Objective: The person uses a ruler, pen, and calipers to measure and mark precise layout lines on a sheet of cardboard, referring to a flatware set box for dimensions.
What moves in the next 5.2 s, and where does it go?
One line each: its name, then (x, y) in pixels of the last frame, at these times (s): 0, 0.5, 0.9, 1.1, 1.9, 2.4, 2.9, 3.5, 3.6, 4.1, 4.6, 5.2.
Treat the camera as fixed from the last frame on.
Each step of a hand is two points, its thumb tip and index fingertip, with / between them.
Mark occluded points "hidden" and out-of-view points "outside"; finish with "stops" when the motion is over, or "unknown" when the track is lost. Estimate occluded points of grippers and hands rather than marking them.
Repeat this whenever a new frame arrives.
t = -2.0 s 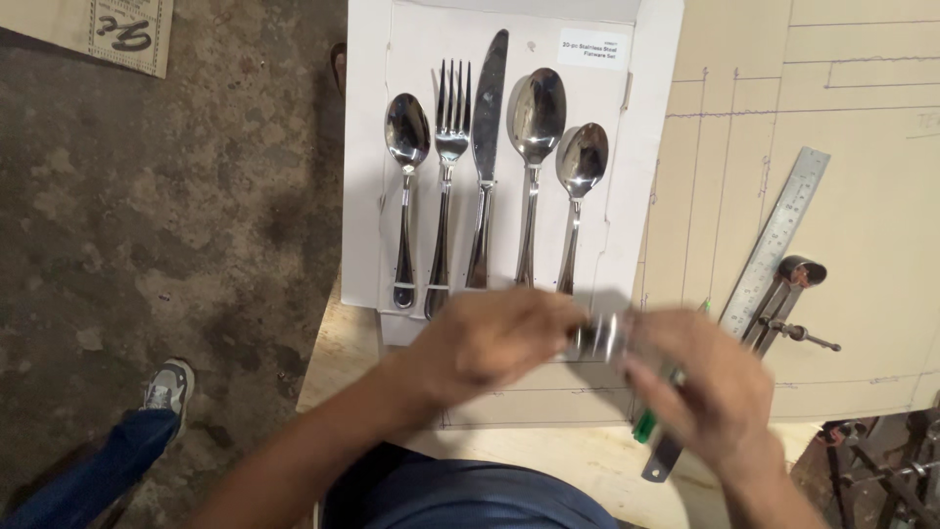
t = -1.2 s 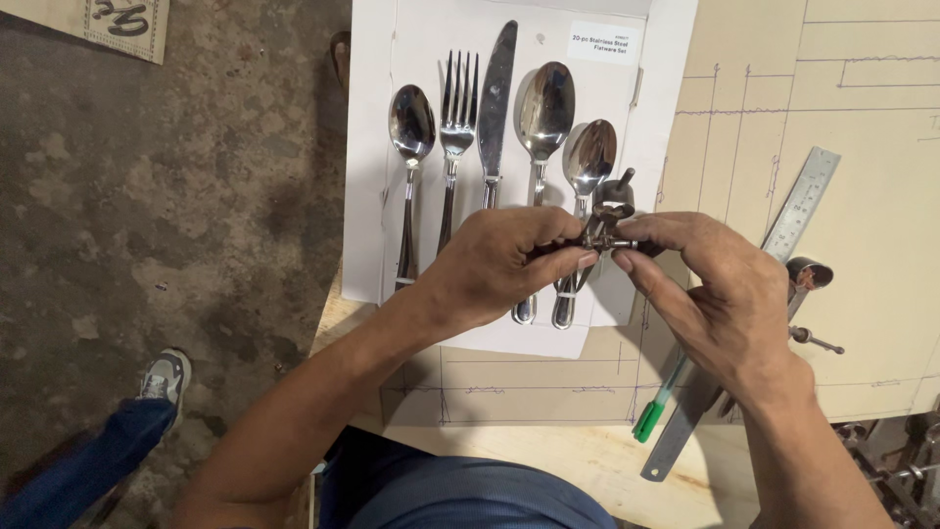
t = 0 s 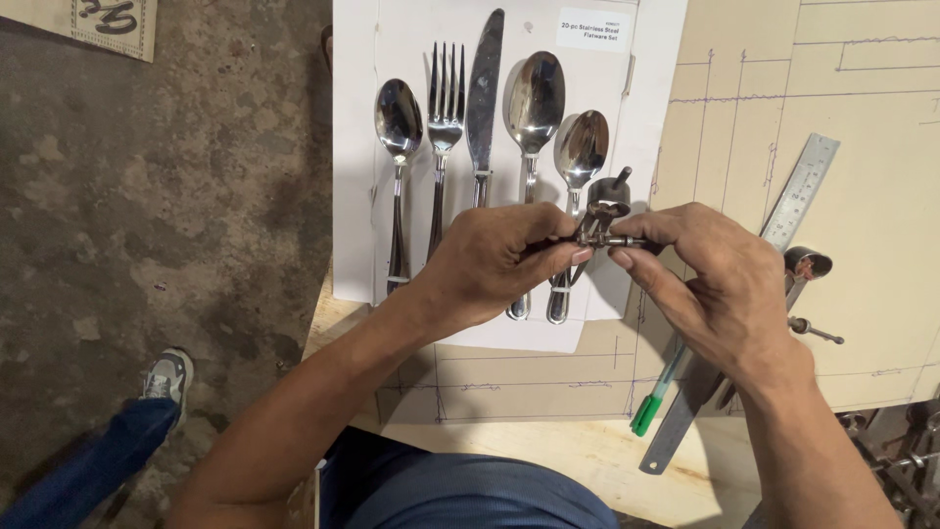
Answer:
small metal spring divider caliper: (595, 231) (595, 230) (594, 232) (596, 231) (605, 355) (580, 396) (580, 390) (581, 389) (589, 391) (803, 351) (676, 340) (650, 323)
white flatware set box with cutlery: (486, 153) (486, 153) (486, 153) (486, 153) (486, 153) (486, 153) (486, 153) (486, 153) (486, 153) (487, 131) (508, 117) (508, 117)
left hand: (583, 260)/(574, 250) (581, 260)/(573, 251) (581, 262)/(569, 253) (581, 262)/(569, 254) (583, 334)/(583, 325) (563, 379)/(577, 368) (567, 375)/(578, 364) (569, 373)/(580, 360) (572, 377)/(584, 365) (534, 335)/(555, 262) (576, 318)/(578, 305) (593, 332)/(586, 322)
right hand: (618, 259)/(626, 227) (621, 257)/(625, 222) (622, 257)/(626, 224) (618, 256)/(624, 223) (628, 361)/(623, 331) (602, 409)/(610, 375) (602, 404)/(610, 368) (601, 404)/(607, 369) (605, 411)/(627, 357) (783, 352)/(845, 302) (673, 346)/(680, 300) (637, 321)/(657, 275)

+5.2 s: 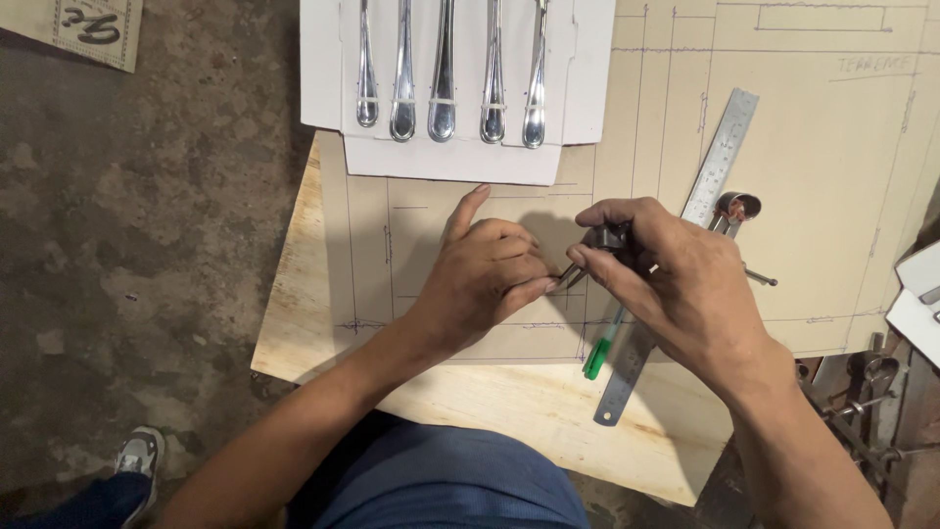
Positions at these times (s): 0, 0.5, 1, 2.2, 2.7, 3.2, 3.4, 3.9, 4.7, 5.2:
small metal spring divider caliper: (590, 254) (598, 257) (669, 239) (603, 93) (605, 90) (609, 98) (611, 102) (825, 270) stops
white flatware set box with cutlery: (451, 66) (451, 66) (456, 46) outside stops
steel ruler: (702, 206) (702, 206) (702, 206) (702, 206) (702, 206) (702, 206) (702, 206) (702, 206) (539, 282) (543, 273)
green ballpoint pen: (609, 331) (609, 331) (609, 331) (609, 331) (609, 331) (609, 331) (609, 331) (609, 331) (670, 408) (651, 404)
left hand: (549, 291)/(542, 280) (550, 286)/(539, 283) (515, 200)/(532, 128) (552, 161)/(556, 148) (555, 159)/(556, 151) (557, 155)/(554, 149) (561, 152)/(558, 135) (562, 303)/(556, 219) (571, 367)/(566, 255) (554, 339)/(539, 197)
right hand: (581, 258)/(597, 216) (585, 263)/(605, 224) (638, 236)/(660, 201) (590, 92)/(613, 57) (593, 86)/(622, 48) (596, 90)/(632, 59) (598, 87)/(633, 66) (661, 303)/(682, 291) (667, 393)/(641, 344) (585, 354)/(594, 341)

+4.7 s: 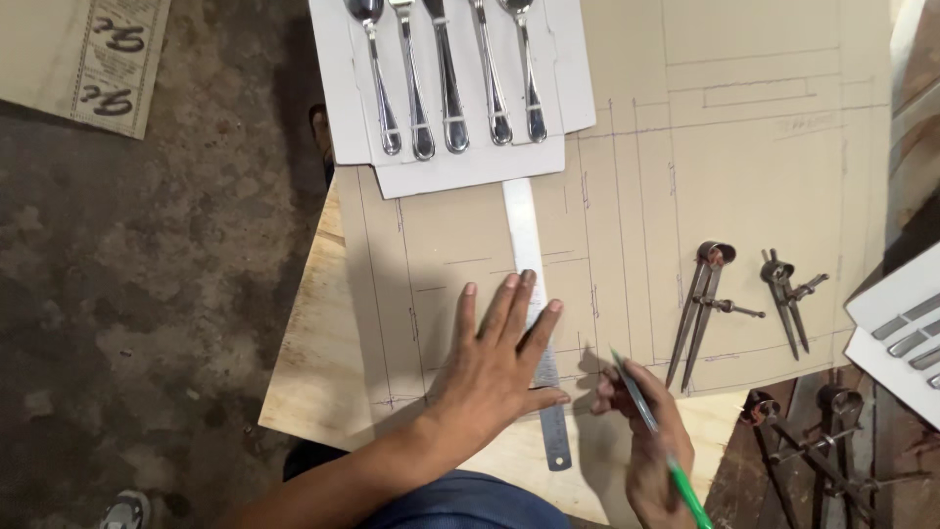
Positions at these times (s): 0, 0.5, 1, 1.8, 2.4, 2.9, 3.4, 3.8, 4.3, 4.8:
steel ruler: (536, 323) (539, 315) (546, 299) (545, 291) (544, 299) (543, 298) (546, 303) (546, 310) stops
green ballpoint pen: (658, 433) (640, 426) (637, 416) (624, 412) (648, 301) (618, 251) (627, 231) (651, 273) (638, 402) (649, 393)
left hand: (567, 402)/(555, 300) (550, 377)/(529, 251) (553, 374)/(532, 246) (556, 372)/(531, 245) (558, 370)/(530, 249) (559, 373)/(529, 249) (559, 366)/(533, 246) (556, 372)/(530, 249) stops
right hand: (654, 421)/(628, 379) (579, 390)/(586, 378) (574, 385)/(583, 374) (570, 385)/(582, 377) (586, 293)/(594, 278) (563, 248)/(567, 232) (569, 232)/(570, 216) (588, 281)/(586, 262) (582, 388)/(586, 369) (587, 379)/(591, 364)

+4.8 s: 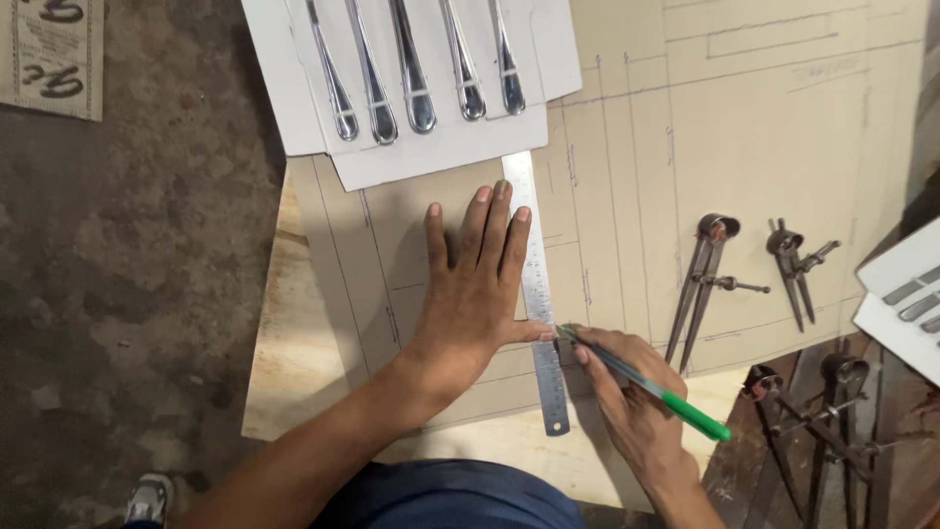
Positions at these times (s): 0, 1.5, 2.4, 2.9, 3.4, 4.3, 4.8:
small metal spring divider caliper: (792, 270) (792, 270) (792, 270) (792, 270) (792, 270) (517, 221) (500, 222)
large spring divider caliper with reddish pivot: (699, 284) (724, 297) (646, 217) (502, 197) (521, 230) (595, 165) (595, 165)
white flatware set box with cutlery: (416, 59) (414, 190) stops
steel ruler: (538, 294) (688, 240) stops
green ballpoint pen: (645, 384) (614, 356) stops
left hand: (548, 343)/(518, 220) (445, 338)/(437, 290) (502, 282)/(514, 235) (507, 222)/(508, 230) (516, 266)/(536, 271) (518, 262)/(506, 274) (498, 251)/(480, 255)
right hand: (583, 354)/(587, 338) (754, 314)/(758, 288) (668, 243)/(682, 232) (534, 205)/(538, 184) (575, 291)/(578, 234) (520, 215)/(542, 177) (524, 231)/(527, 213)

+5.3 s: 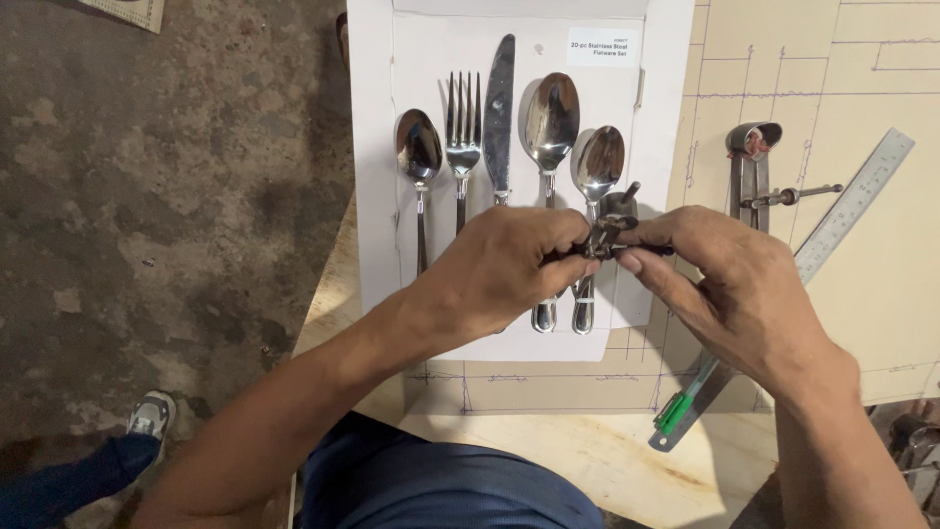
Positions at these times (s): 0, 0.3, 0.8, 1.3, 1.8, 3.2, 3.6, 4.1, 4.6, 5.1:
left hand: (594, 268)/(577, 261) (593, 271)/(572, 261) (589, 275)/(562, 271) (584, 272)/(563, 270) (582, 275)/(556, 274) stops
right hand: (632, 263)/(636, 240) (637, 268)/(635, 246) (628, 273)/(630, 246) (626, 268)/(622, 235) (625, 274)/(624, 239) (623, 275)/(618, 247) (616, 277)/(633, 247) (617, 277)/(619, 235) stops

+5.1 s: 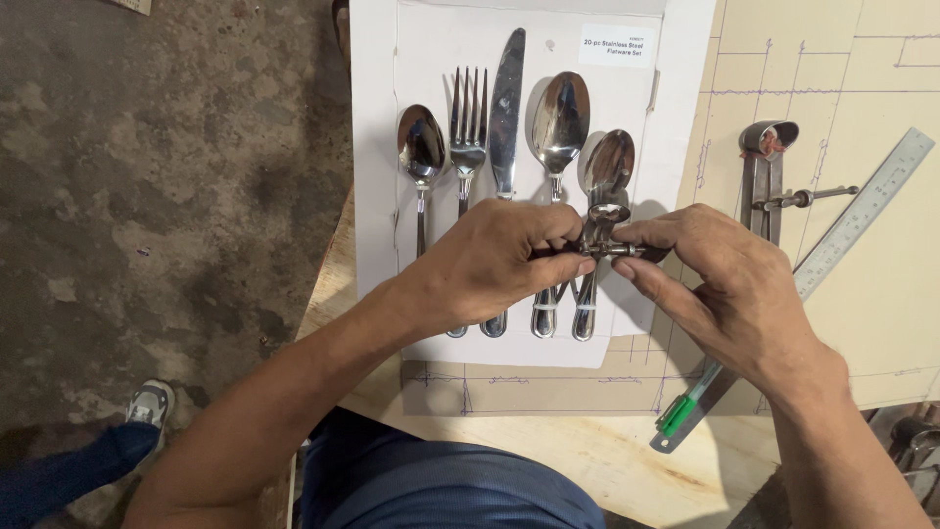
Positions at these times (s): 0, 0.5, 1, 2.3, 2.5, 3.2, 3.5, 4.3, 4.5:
right hand: (626, 274)/(629, 229) (625, 274)/(627, 231) (626, 275)/(630, 231) (660, 236)/(643, 218) (653, 273)/(644, 244) (646, 265)/(639, 236) (646, 264)/(638, 236) (647, 260)/(638, 231) (641, 261)/(638, 228)

